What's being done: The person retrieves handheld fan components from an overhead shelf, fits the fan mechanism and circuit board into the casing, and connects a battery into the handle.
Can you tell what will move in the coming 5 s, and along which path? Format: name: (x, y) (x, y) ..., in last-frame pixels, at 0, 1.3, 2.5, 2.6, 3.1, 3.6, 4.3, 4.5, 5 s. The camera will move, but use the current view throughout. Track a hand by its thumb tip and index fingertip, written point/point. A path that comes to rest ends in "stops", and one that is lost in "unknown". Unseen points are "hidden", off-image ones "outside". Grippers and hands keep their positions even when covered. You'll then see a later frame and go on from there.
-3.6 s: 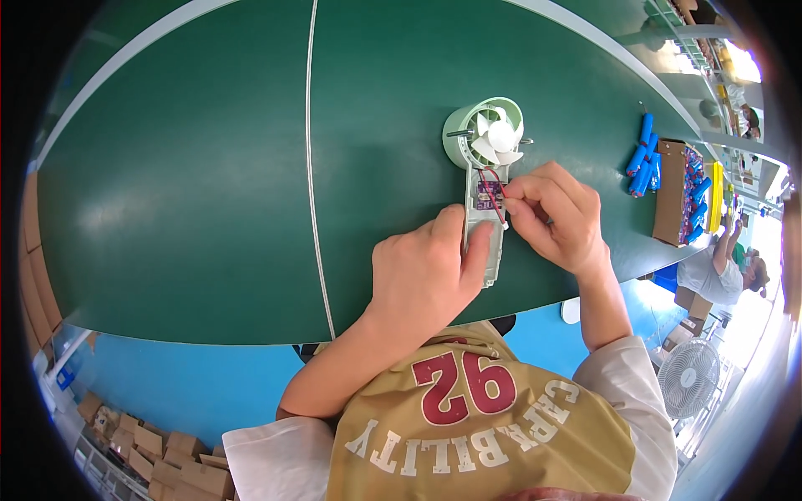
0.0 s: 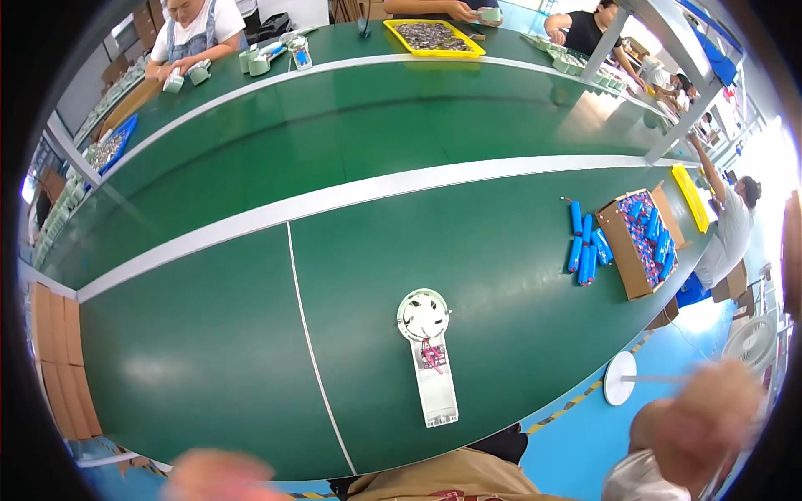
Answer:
pale green handheld fan casing: (431, 351) (452, 351) (454, 337) (449, 339) (421, 343) (413, 344) stops
blue cylindrical battery: (576, 218) (576, 218) (576, 218) (576, 218) (576, 218) (545, 207) (533, 283) (525, 316) (490, 420)

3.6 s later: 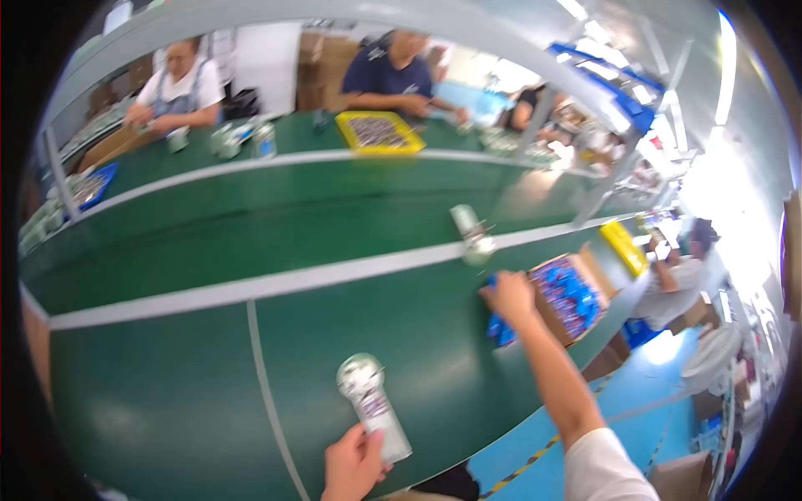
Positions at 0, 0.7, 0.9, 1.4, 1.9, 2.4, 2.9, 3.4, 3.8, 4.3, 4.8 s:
pale green handheld fan casing: (372, 403) (375, 400) (375, 400) (375, 400) (375, 400) (376, 400) (377, 400) (377, 401) (378, 402) (392, 410) (391, 408)
blue cylindrical battery: (493, 282) (480, 349) (473, 377) (447, 463) (456, 446) (431, 404) (430, 407) (435, 414) (439, 419) (447, 432) (433, 423)
left hand: (385, 434)/(385, 428) (425, 471)/(412, 454) (438, 474)/(427, 464) (422, 470)/(414, 463) (405, 455)/(389, 445) (401, 430)/(385, 439) (402, 428)/(388, 443) (398, 428)/(386, 443) (395, 436)/(400, 439) (419, 438)/(412, 431) (418, 436)/(407, 434)
right hand: (491, 290)/(504, 284) (431, 459)/(420, 451) (436, 465)/(424, 453) (430, 473)/(418, 458) (430, 454)/(427, 448) (410, 408)/(404, 402) (409, 407)/(403, 402) (414, 415)/(401, 409) (426, 433)/(409, 409) (447, 444)/(443, 419) (436, 434)/(434, 415)

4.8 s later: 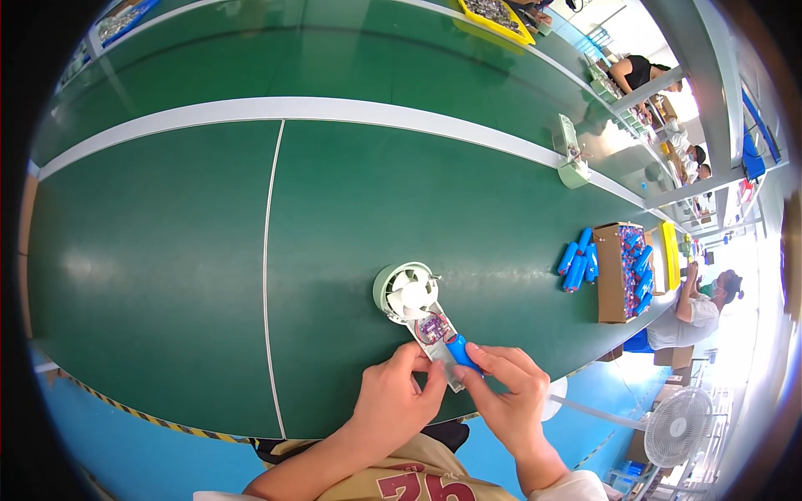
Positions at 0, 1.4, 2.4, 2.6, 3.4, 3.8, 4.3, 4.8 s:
pale green handheld fan casing: (429, 326) (425, 329) (424, 331) (426, 331) (425, 330) (420, 328) (412, 336) (410, 333)
blue cylindrical battery: (465, 356) (438, 371) (441, 373) (441, 362) (438, 370) (431, 370) (417, 382) (404, 379)
left hand: (442, 368)/(429, 360) (419, 350)/(410, 337) (417, 348)/(405, 342) (422, 346)/(407, 340) (424, 338)/(408, 339) (419, 338)/(401, 334) (408, 336)/(395, 330) (429, 296)/(399, 260)
right hand: (463, 372)/(472, 348) (442, 351)/(439, 333) (433, 353)/(434, 341) (434, 351)/(437, 339) (443, 339)/(447, 323) (443, 340)/(448, 322) (437, 343)/(431, 328) (441, 329)/(455, 291)

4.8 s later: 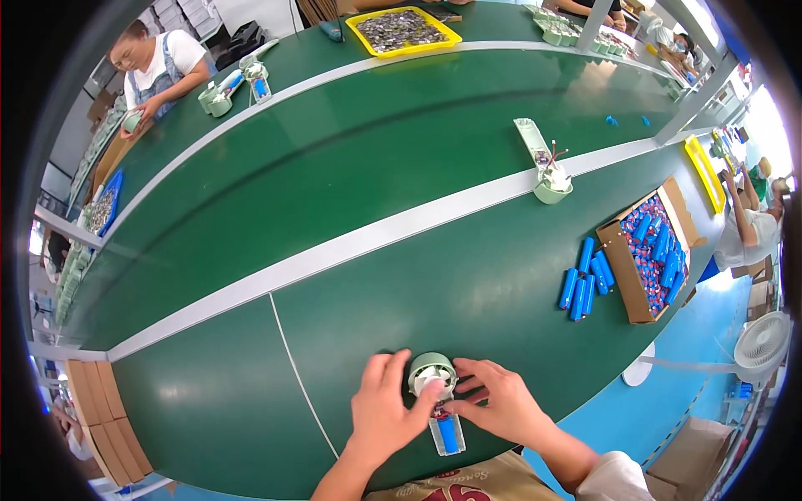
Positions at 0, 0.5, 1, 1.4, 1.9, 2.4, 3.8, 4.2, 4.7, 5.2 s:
pale green handheld fan casing: (439, 402) (376, 321) (273, 175) (238, 191) stops
pale green handheld fan casing: (543, 162) (543, 162) (543, 162) (531, 154) (409, 388) (410, 392) (417, 392) (419, 392) (424, 390) (428, 383)
blue cylindrical battery: (447, 433) (393, 354) (286, 186) (254, 201) stops
left hand: (434, 383)/(404, 361) (376, 284)/(367, 267) (245, 149)/(234, 154) (566, 191)/(547, 155) (405, 424)/(418, 406) (369, 389)/(383, 362) (426, 424)/(401, 403) (422, 421)/(410, 404) (433, 418)/(418, 413) (430, 409)/(423, 412)
right hand: (451, 404)/(460, 366) (486, 396)/(490, 354) (642, 407)/(646, 404) (497, 364)/(507, 357) (534, 358)/(543, 357) (456, 392)/(448, 379) (434, 408)/(431, 405) (435, 415)/(430, 407) (446, 397)/(444, 391) (445, 385)/(445, 379)

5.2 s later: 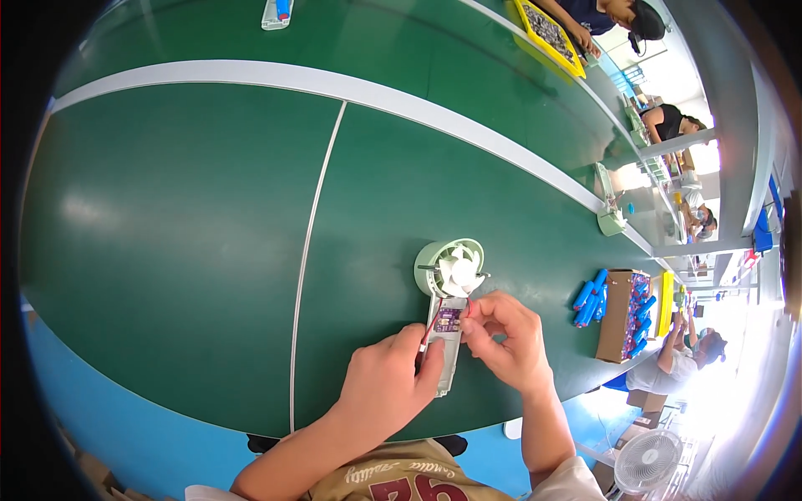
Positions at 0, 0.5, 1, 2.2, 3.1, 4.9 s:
pale green handheld fan casing: (449, 313) (451, 312) (439, 317) (442, 312) (444, 311) (424, 316)
left hand: (438, 346)/(422, 348) (437, 346)/(422, 339) (426, 352)/(416, 342) (418, 354)/(417, 342) (426, 358)/(427, 350) (401, 355)/(396, 343)
right hand: (464, 324)/(466, 318) (464, 326)/(468, 320) (453, 343)/(453, 329) (439, 348)/(425, 348) (442, 353)/(434, 351) (531, 320)/(533, 307)

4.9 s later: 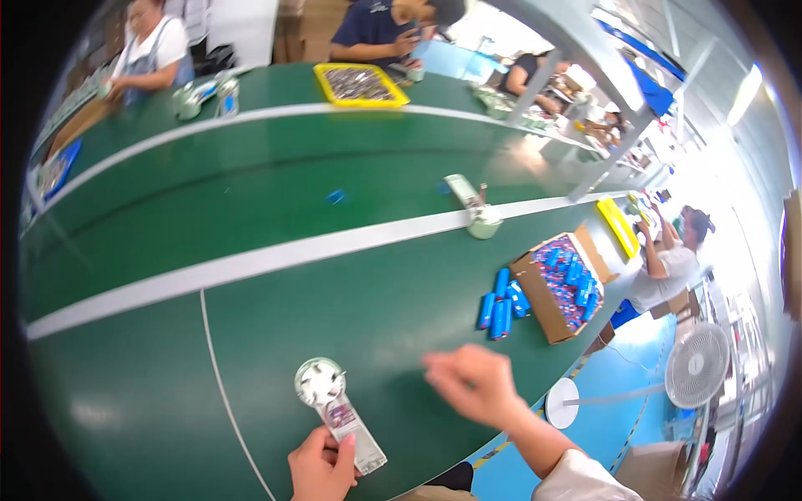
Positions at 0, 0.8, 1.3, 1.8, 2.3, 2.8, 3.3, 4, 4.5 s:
pale green handheld fan casing: (337, 412) (355, 384) stops
blue cylindrical battery: (486, 311) (486, 303) (430, 430) (418, 457) (434, 447) (431, 443) (429, 439) (409, 385) (404, 383)
left hand: (352, 442)/(347, 434) (350, 442)/(333, 425) (406, 449)/(395, 431) (391, 463)/(398, 454) (401, 462)/(396, 453) (401, 458)/(395, 449) (391, 454)/(387, 447) (382, 432)/(368, 429) (382, 430)/(370, 428)
right hand: (438, 372)/(434, 361) (482, 311)/(482, 284) (427, 440)/(427, 417) (422, 459)/(400, 454) (412, 449)/(405, 444) (413, 447)/(403, 442) (407, 452)/(400, 443) (393, 387)/(387, 383) (393, 386)/(385, 384)

